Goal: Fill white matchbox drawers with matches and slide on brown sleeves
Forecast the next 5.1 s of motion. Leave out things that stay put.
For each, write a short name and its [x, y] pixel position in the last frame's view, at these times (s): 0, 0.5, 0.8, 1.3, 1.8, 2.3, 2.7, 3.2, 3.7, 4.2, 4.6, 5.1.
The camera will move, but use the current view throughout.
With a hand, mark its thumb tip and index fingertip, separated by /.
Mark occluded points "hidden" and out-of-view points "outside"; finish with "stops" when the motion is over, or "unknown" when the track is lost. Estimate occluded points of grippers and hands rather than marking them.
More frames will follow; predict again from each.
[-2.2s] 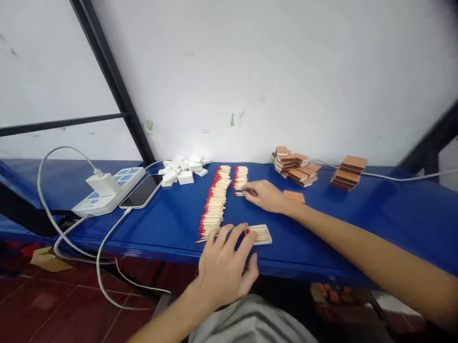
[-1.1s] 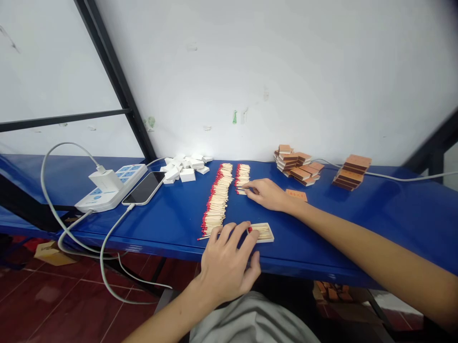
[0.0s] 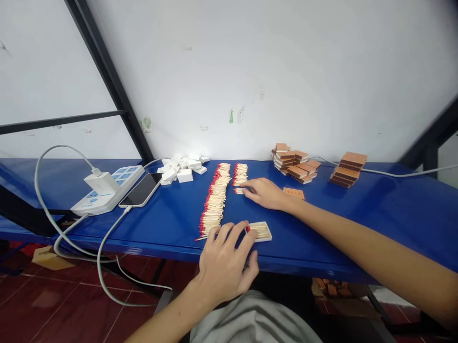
small bunch of red-tipped matches: [239, 191] [239, 191] [239, 191] [239, 191] [239, 191] [239, 191] [240, 191] [239, 193] [240, 194] [244, 200] [246, 203] [247, 203]
right hand: [244, 191]/[239, 188] [243, 190]/[241, 191] [243, 191]/[239, 189] [245, 190]/[238, 186] [244, 190]/[238, 185] [245, 189]/[242, 191] [244, 190]/[237, 188] [238, 195]/[241, 194] [238, 194]/[242, 198] [246, 201]/[244, 204] [248, 205]/[244, 207] [247, 205]/[248, 206]

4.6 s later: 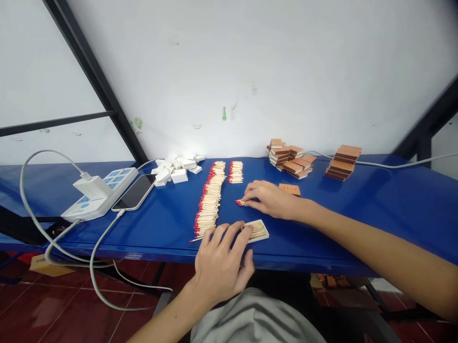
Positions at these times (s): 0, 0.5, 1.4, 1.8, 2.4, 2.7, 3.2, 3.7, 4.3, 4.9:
small bunch of red-tipped matches: [241, 202] [242, 202] [246, 203] [247, 202] [248, 202] [247, 202] [249, 203] [248, 226] [248, 232] [251, 231]
left hand: [248, 250]/[251, 229] [248, 251]/[252, 232] [248, 252]/[251, 233] [248, 251]/[252, 233] [248, 251]/[252, 234] [249, 252]/[252, 234] [245, 241]/[250, 227] stops
right hand: [243, 203]/[240, 206] [242, 203]/[244, 204] [246, 204]/[245, 206] [245, 203]/[243, 207] [247, 203]/[247, 206] [247, 202]/[247, 205] [249, 204]/[247, 207] [250, 227]/[248, 230] [252, 236]/[247, 236] [253, 231]/[253, 227]

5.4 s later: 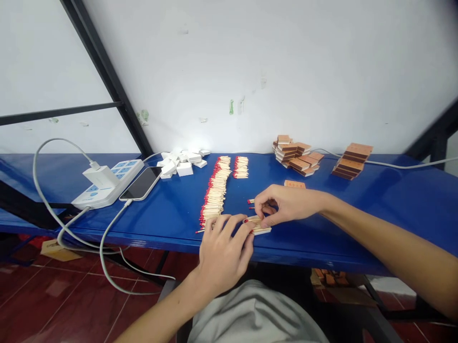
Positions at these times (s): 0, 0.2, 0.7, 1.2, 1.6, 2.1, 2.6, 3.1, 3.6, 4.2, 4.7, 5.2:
few red-tipped matches: [252, 202] [252, 202] [252, 202] [254, 201] [257, 201] [257, 204] [255, 222] hidden hidden hidden hidden hidden
left hand: [250, 235]/[256, 227] [250, 235]/[256, 227] [249, 236]/[255, 228] [250, 235]/[256, 228] [250, 234]/[256, 228] [250, 234]/[254, 222] [250, 234]/[252, 217] [252, 236]/[256, 226] [252, 239]/[256, 227] [251, 241]/[260, 219] [251, 243]/[260, 222] [253, 244]/[260, 226]
right hand: [261, 230]/[264, 223] [260, 229]/[265, 224] [262, 232]/[265, 228] [257, 203]/[255, 202] [261, 204]/[262, 204] [262, 207]/[268, 207] [266, 232]/[262, 231] [258, 225]/[269, 222] [243, 177]/[241, 175] [244, 180]/[240, 179] stops

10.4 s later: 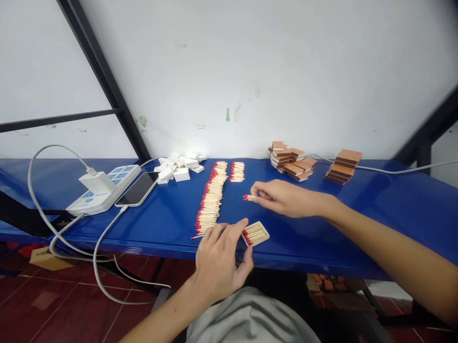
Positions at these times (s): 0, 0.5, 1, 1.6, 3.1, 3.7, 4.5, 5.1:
white matchbox drawer: [255, 233] [257, 239] [260, 237] [260, 237] [259, 235] [253, 232] [253, 231] [250, 242]
brown matchbox sleeve: [290, 192] [290, 192] [290, 192] [290, 192] [286, 193] [271, 227] [269, 221] [260, 234]
small bunch of red-tipped matches: [250, 197] [255, 235] [258, 235] [258, 235] hidden hidden hidden hidden
left hand: [247, 246]/[248, 221] [248, 246]/[251, 231] [248, 247]/[251, 238] [247, 247]/[253, 237] [248, 246]/[254, 237] [247, 245]/[255, 235] [246, 245]/[254, 236] [257, 250]/[251, 226]
right hand: [253, 201]/[260, 204] [260, 239]/[264, 238] [258, 235]/[263, 232] [255, 235]/[258, 229] [281, 202]/[276, 188] [274, 243]/[254, 223] [272, 237]/[255, 220] [262, 254]/[247, 231]

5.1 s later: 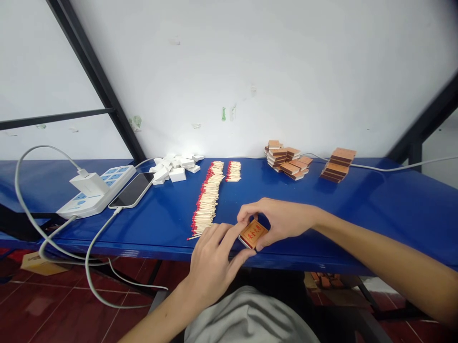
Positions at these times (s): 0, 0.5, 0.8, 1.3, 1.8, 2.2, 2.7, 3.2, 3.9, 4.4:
white matchbox drawer: [245, 242] [253, 209] hidden hidden hidden hidden hidden hidden hidden hidden
brown matchbox sleeve: [254, 233] [264, 205] [348, 157] [340, 155] [337, 154] [342, 153] stops
white matchbox drawer: [177, 174] [177, 174] [177, 174] [177, 174] [177, 174] [177, 174] [177, 174] [176, 174] [183, 170] [255, 240]
brown matchbox sleeve: hidden hidden hidden hidden hidden hidden [301, 162] [288, 163] [289, 166] [281, 168]
left hand: [252, 250]/[246, 225] [251, 250]/[247, 228] [247, 246]/[250, 233] [242, 244]/[250, 237] [242, 244]/[250, 238] [242, 245]/[251, 239] [230, 248]/[244, 257] [179, 176]/[180, 167] [187, 175]/[187, 172] [253, 258]/[263, 251]
right hand: [257, 254]/[242, 231] [263, 219]/[256, 209] [338, 161]/[338, 155] [330, 166]/[326, 164] [329, 167]/[325, 161] [334, 173]/[334, 152] [318, 170]/[312, 158] [283, 170]/[288, 163] [289, 169]/[288, 162] [282, 175]/[275, 171]

